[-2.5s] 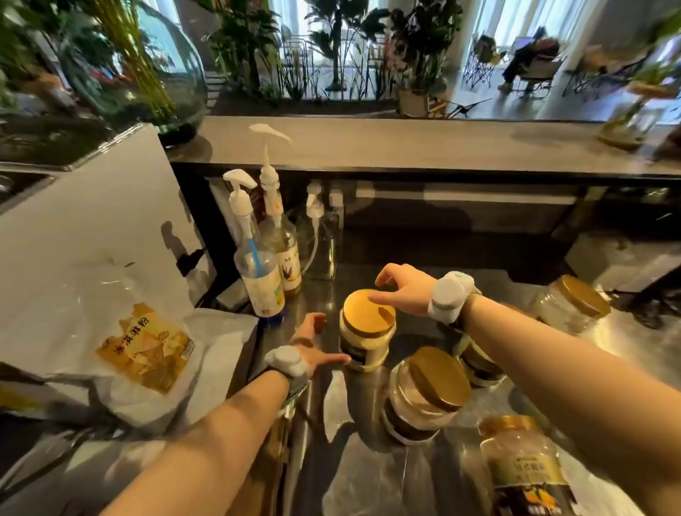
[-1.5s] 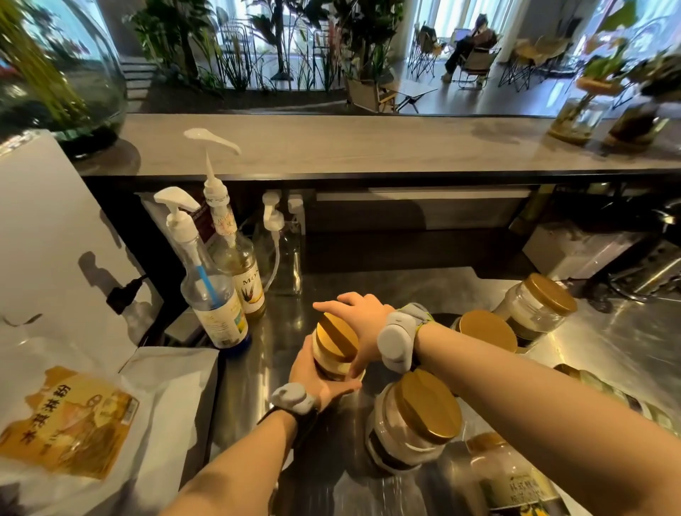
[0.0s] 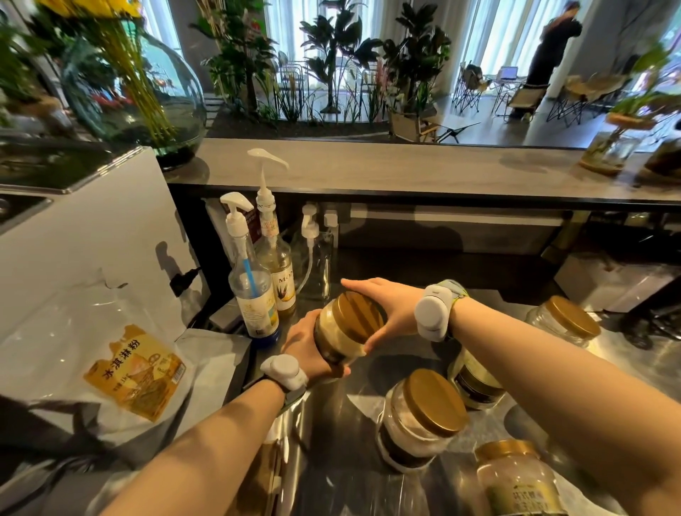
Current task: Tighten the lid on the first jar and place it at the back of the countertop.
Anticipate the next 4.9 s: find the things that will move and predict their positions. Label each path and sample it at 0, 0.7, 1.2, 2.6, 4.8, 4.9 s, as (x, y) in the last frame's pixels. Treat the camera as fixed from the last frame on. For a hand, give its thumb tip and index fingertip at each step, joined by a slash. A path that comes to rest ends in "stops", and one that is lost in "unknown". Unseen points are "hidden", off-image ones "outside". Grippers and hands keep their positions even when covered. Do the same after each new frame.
gold-lidded jar of pale yellow powder: (346, 329) (347, 328) (350, 327) (354, 326) (362, 284) (362, 284)
left hand: (351, 367)/(331, 309) (352, 367)/(331, 309) (353, 367)/(333, 309) (361, 365)/(342, 309) (328, 314)/(326, 299) (330, 315)/(325, 299)
right hand: (362, 343)/(340, 281) (357, 333)/(348, 285) (363, 342)/(348, 279) (354, 330)/(346, 279) (395, 276)/(395, 262) (395, 295)/(397, 290)

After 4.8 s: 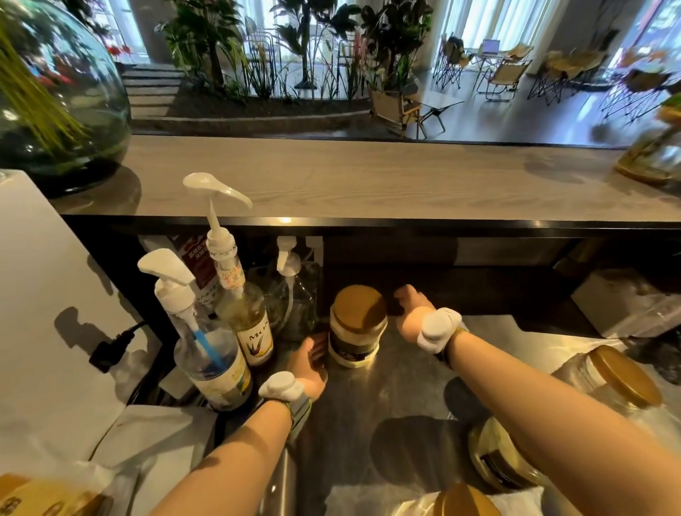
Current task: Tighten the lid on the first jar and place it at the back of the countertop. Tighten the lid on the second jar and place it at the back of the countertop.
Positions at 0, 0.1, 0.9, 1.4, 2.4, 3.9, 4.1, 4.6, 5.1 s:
gold-lidded jar of pale yellow powder: (356, 326) (356, 326) (351, 316) (344, 307) (352, 319) stops
gold-lidded jar of pinkish-white powder: (460, 504) (460, 504) (460, 504) (460, 504) (460, 504) (418, 507) (417, 502) (390, 454) (404, 459)
gold jar lid: (466, 502) (466, 502) (466, 502) (466, 502) (466, 502) (436, 479) (434, 479) (451, 439) (437, 445)
right hand: (398, 317)/(397, 295) (398, 339)/(399, 329) (373, 356)/(372, 342) (363, 344)/(356, 336) (401, 372)/(385, 355) outside/(453, 493) outside/(452, 490) outside/(475, 446) outside/(446, 470)

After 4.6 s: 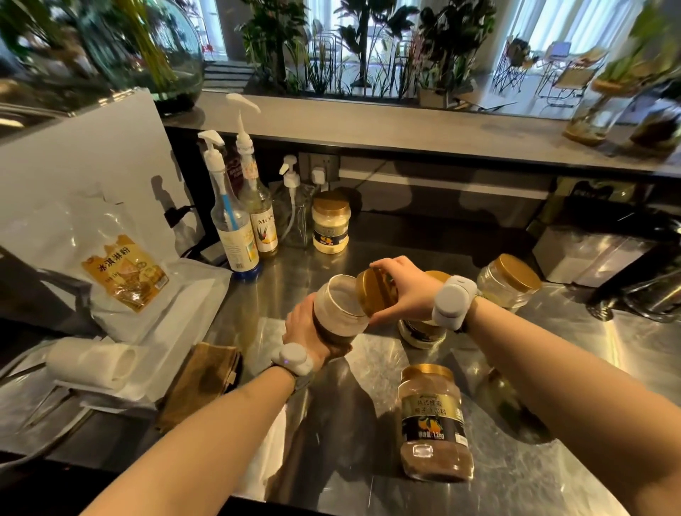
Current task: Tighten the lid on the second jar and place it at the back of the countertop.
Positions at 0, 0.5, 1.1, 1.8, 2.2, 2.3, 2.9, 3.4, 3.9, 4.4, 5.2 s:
gold-lidded jar of pinkish-white powder: (340, 312) (346, 308) (345, 306) (346, 304) (344, 304) (345, 304) (347, 303) (348, 303) (348, 302) (350, 304) (355, 307)
gold jar lid: (376, 293) (366, 294) (361, 295) (362, 295) (359, 294) (359, 294) (361, 292) (362, 291) (361, 291) (363, 294) (366, 284)
left hand: (357, 350)/(320, 299) (338, 347)/(325, 287) (338, 344)/(325, 283) (338, 340)/(326, 280) (335, 338)/(324, 280) (334, 337)/(325, 280) (338, 337)/(328, 279) (341, 337)/(328, 280) (341, 335)/(328, 278) (341, 335)/(331, 279) (359, 324)/(349, 285)
right hand: (368, 317)/(369, 262) (365, 324)/(346, 266) (364, 319)/(340, 265) (372, 322)/(340, 261) (368, 319)/(340, 262) (360, 314)/(344, 261) (370, 316)/(345, 257) (355, 305)/(352, 260) (363, 311)/(348, 250) (369, 321)/(339, 260) (355, 298)/(349, 251)

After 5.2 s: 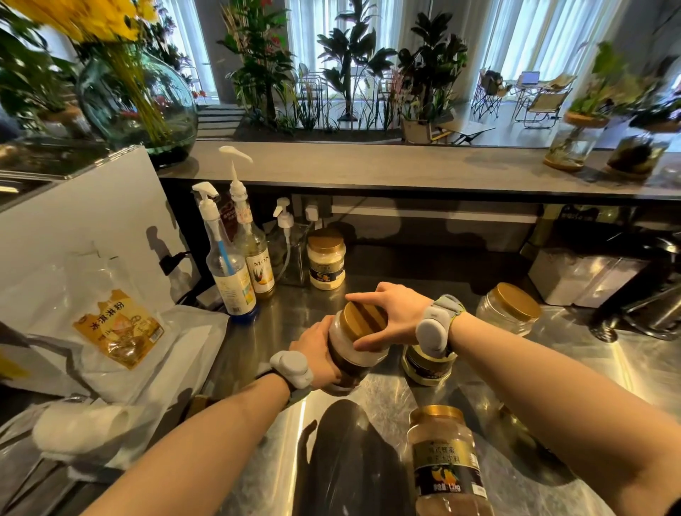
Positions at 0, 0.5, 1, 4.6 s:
gold-lidded jar of pinkish-white powder: (355, 345) (361, 323) (360, 296) (365, 254)
gold jar lid: (365, 319) (363, 295) (361, 269) (366, 238)
left hand: (361, 367)/(348, 325) (366, 338)/(350, 307) (362, 316)/(342, 284) (356, 277)/(354, 266)
right hand: (355, 343)/(345, 292) (359, 281)/(359, 262) (376, 265)/(372, 283) (382, 256)/(382, 260)

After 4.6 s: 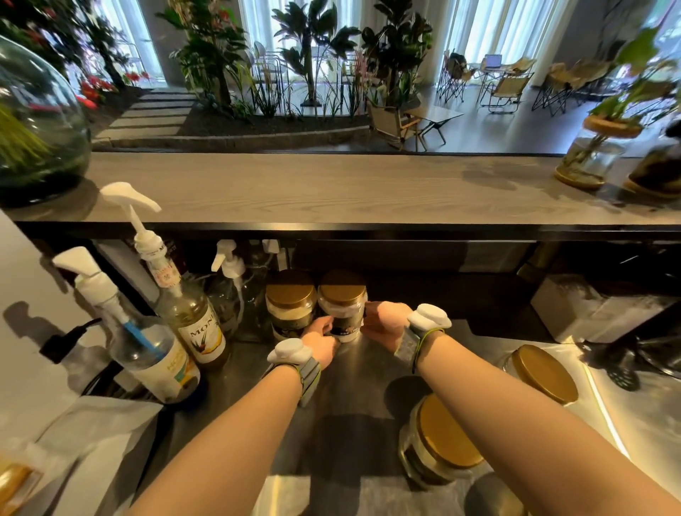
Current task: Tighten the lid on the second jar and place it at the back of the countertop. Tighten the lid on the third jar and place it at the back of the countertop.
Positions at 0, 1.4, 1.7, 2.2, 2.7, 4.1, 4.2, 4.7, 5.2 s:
gold-lidded jar of beige powder: (439, 444) (439, 432) (437, 435) (410, 441) (385, 446) (427, 463) (428, 463) (430, 468) (427, 453)
left hand: (332, 338)/(330, 317) (470, 501)/(423, 419) (462, 498)/(424, 423) outside/(385, 422) outside/(363, 437) outside/(405, 466) outside/(407, 465) outside/(407, 464) outside/(409, 447)
right hand: (366, 311)/(365, 311) (441, 431)/(463, 400) (440, 426)/(466, 400) (445, 507)/(412, 389) (410, 500)/(402, 402) (483, 508)/(436, 424) outside/(434, 408) outside/(431, 425) (467, 492)/(423, 403)

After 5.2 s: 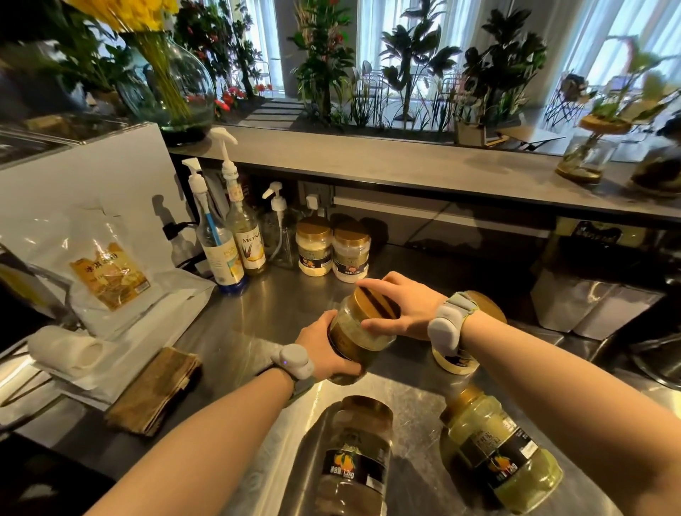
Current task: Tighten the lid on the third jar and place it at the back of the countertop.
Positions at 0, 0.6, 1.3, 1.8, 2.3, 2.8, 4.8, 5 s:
gold-lidded jar of beige powder: (362, 326) (358, 303) (375, 295) (386, 286) (385, 278) (386, 278) (388, 265) (388, 265)
left hand: (365, 368)/(349, 316) (357, 342)/(346, 298) (383, 317)/(358, 295) (392, 306)/(366, 280) (388, 299)/(364, 280) (367, 309)/(352, 294) (377, 289)/(368, 278) (376, 299)/(367, 289)
right hand: (363, 322)/(357, 277) (348, 286)/(355, 260) (403, 324)/(402, 317) (409, 317)/(407, 309) (399, 302)/(403, 297) (396, 310)/(399, 300) (389, 297)/(392, 285) (388, 308)/(388, 301)

